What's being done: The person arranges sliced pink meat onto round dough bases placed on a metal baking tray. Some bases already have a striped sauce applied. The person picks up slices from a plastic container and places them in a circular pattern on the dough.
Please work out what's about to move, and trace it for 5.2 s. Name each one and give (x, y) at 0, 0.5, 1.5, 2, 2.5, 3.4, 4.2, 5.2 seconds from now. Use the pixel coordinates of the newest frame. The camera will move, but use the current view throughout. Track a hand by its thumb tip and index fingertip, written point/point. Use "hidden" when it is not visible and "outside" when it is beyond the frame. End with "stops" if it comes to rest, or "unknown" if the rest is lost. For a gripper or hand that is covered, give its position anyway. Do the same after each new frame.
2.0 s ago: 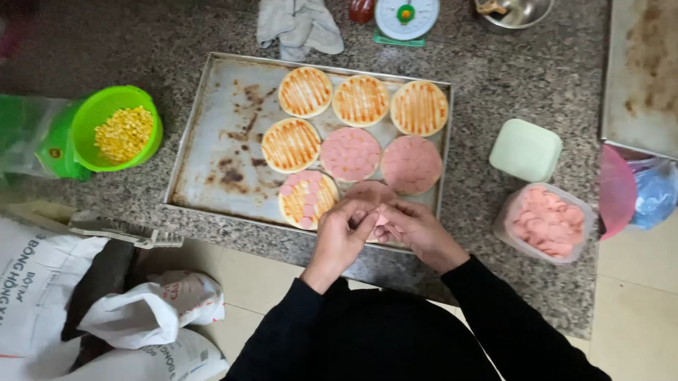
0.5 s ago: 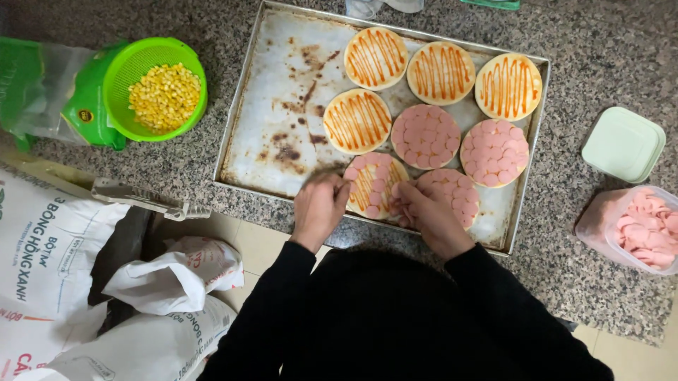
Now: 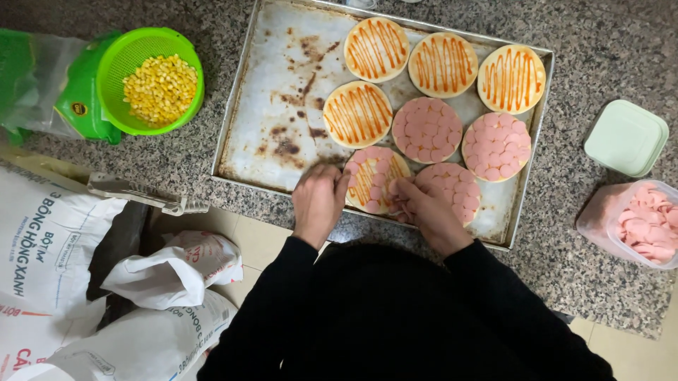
handful of pink meat slices: (396, 193) (380, 189) (391, 198) (381, 206) (382, 205) (393, 200) (394, 193) (408, 193)
left hand: (350, 177)/(341, 185) (369, 196)/(366, 192) (353, 195)/(348, 194) (378, 203)/(378, 192) (365, 201)/(359, 204) (359, 197)/(350, 194) (395, 184)/(390, 179) (373, 161)/(366, 158)
right hand: (396, 179)/(394, 190) (379, 191)/(376, 186) (388, 194)/(387, 192) (384, 203)/(377, 199) (383, 201)/(379, 200) (399, 193)/(394, 194) (393, 189)/(390, 185) (407, 183)/(399, 185)

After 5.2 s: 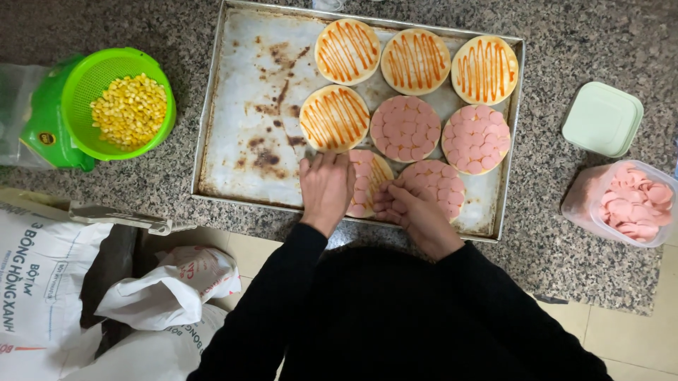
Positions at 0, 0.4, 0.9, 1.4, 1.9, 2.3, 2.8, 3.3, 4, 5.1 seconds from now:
handful of pink meat slices: (390, 196) (387, 191) (386, 188) (376, 192) (378, 195) (378, 195) (377, 197) (373, 195) (368, 197) (366, 200)
left hand: (353, 166)/(345, 165) (375, 186)/(370, 182) (383, 195)/(380, 198) (372, 188)/(375, 188) (382, 196)/(376, 187) (376, 192)/(375, 186) (373, 192)/(371, 186) (365, 194)/(367, 191) (364, 195)/(366, 194) (360, 194)/(361, 191)
right hand: (388, 186)/(380, 189) (390, 181)/(380, 184) (391, 185)/(378, 181) (378, 190)/(374, 188) (378, 187)/(373, 188) (377, 190)/(374, 190) (375, 191)/(374, 191) (379, 190)/(375, 193) (376, 198)/(369, 192) (367, 199)/(365, 191)

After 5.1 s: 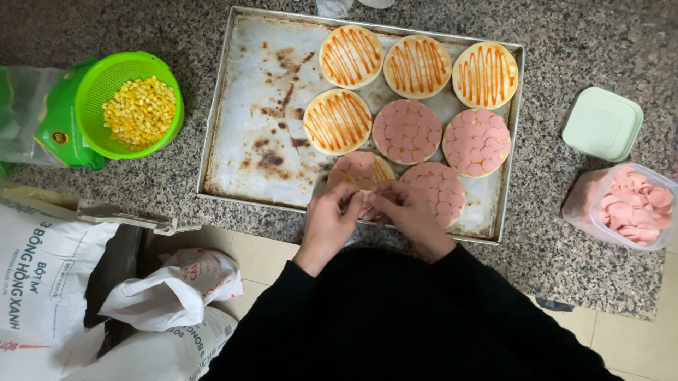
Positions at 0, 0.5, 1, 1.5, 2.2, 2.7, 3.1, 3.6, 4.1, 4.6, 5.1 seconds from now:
handful of pink meat slices: (368, 199) (388, 195) (390, 192) (391, 192) (381, 193) (381, 199) (375, 201) (387, 200) (380, 204) (362, 198) (379, 201)
left hand: (362, 193)/(362, 189) (359, 195)/(359, 190) (354, 179)/(346, 170) (345, 187)/(346, 177) (362, 190)/(365, 184) (377, 199)/(375, 194) (367, 203)/(363, 200) (356, 200)/(353, 200) (348, 193)/(341, 192) (358, 199)/(352, 198) (346, 172)/(343, 171)
right hand: (368, 198)/(367, 190) (389, 183)/(381, 183) (394, 179)/(387, 181) (395, 192)/(389, 175) (379, 189)/(381, 189) (381, 185)/(375, 189) (380, 184)/(375, 198) (387, 190)/(387, 193) (384, 193)/(380, 197) (370, 200)/(363, 199) (376, 202)/(367, 184)

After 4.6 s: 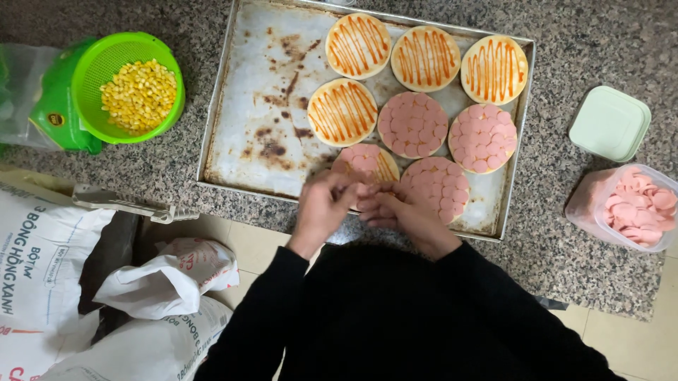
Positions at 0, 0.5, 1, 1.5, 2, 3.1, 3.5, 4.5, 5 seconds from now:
handful of pink meat slices: (366, 193) (383, 196) (378, 194) (377, 192) (379, 191) hidden hidden hidden hidden
left hand: (362, 193)/(356, 192) (350, 166)/(347, 164) (352, 168)/(347, 163) (370, 191)/(366, 188) (333, 177)/(326, 182) (346, 179)/(347, 170) (335, 174)/(337, 166) (388, 196)/(395, 187) (512, 221)/(513, 218)
right hand: (374, 195)/(366, 193) (380, 197)/(371, 178) (376, 189)/(375, 189) (382, 184)/(371, 186) (382, 186)/(370, 189) (361, 210)/(358, 203) (364, 200)/(355, 190) (503, 202)/(491, 193) (640, 213)/(652, 207)

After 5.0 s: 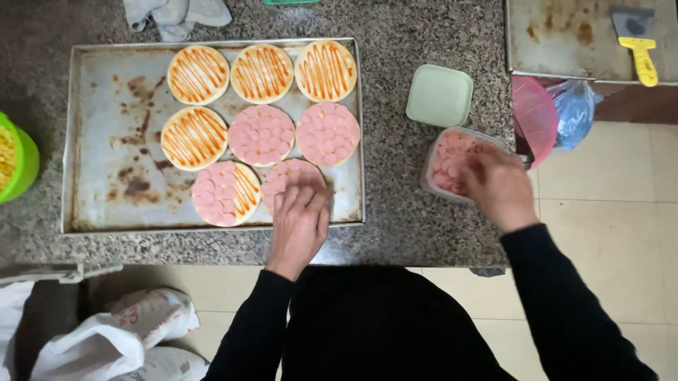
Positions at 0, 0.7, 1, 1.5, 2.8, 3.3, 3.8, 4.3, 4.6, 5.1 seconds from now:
handful of pink meat slices: hidden hidden (450, 171) (470, 159) (241, 192) (249, 194) (243, 195) (257, 183) (264, 181) (263, 186)
left hand: (326, 203)/(329, 200) (332, 212)/(336, 207) (321, 208)/(323, 206) (318, 209)/(320, 204) (222, 199)/(225, 197) (224, 187)/(230, 191) (240, 190)/(246, 191) (209, 173)/(214, 171) (231, 166)/(229, 168) (222, 173)/(224, 168)
right hand: (457, 169)/(470, 160) (443, 176)/(443, 159) (435, 184)/(442, 176) (465, 153)/(473, 147) (247, 194)/(251, 183) (247, 187)/(244, 185) (239, 192)/(241, 192) (242, 168)/(241, 175) (254, 176)/(250, 169) (257, 180)/(256, 171)

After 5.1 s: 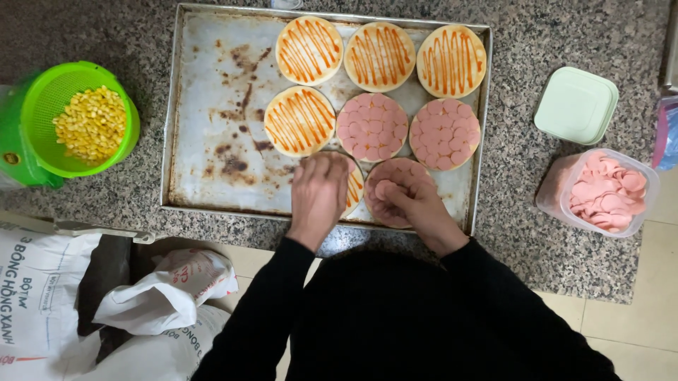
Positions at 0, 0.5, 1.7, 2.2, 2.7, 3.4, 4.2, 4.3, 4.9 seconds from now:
left hand: (345, 171)/(344, 165) (344, 181)/(348, 167) (372, 198)/(370, 191) (364, 192)/(360, 192) (355, 176)/(350, 176) (365, 180)/(358, 176) (350, 182)/(350, 181) (340, 184)/(336, 179) (355, 187)/(347, 177)
right hand: (382, 184)/(375, 172) (374, 191)/(374, 183) (378, 187)/(375, 188) (385, 183)/(378, 187) (389, 176)/(383, 179) (388, 175)/(379, 177) (393, 179)/(385, 184) (393, 172)/(385, 179) (383, 188)/(377, 184)

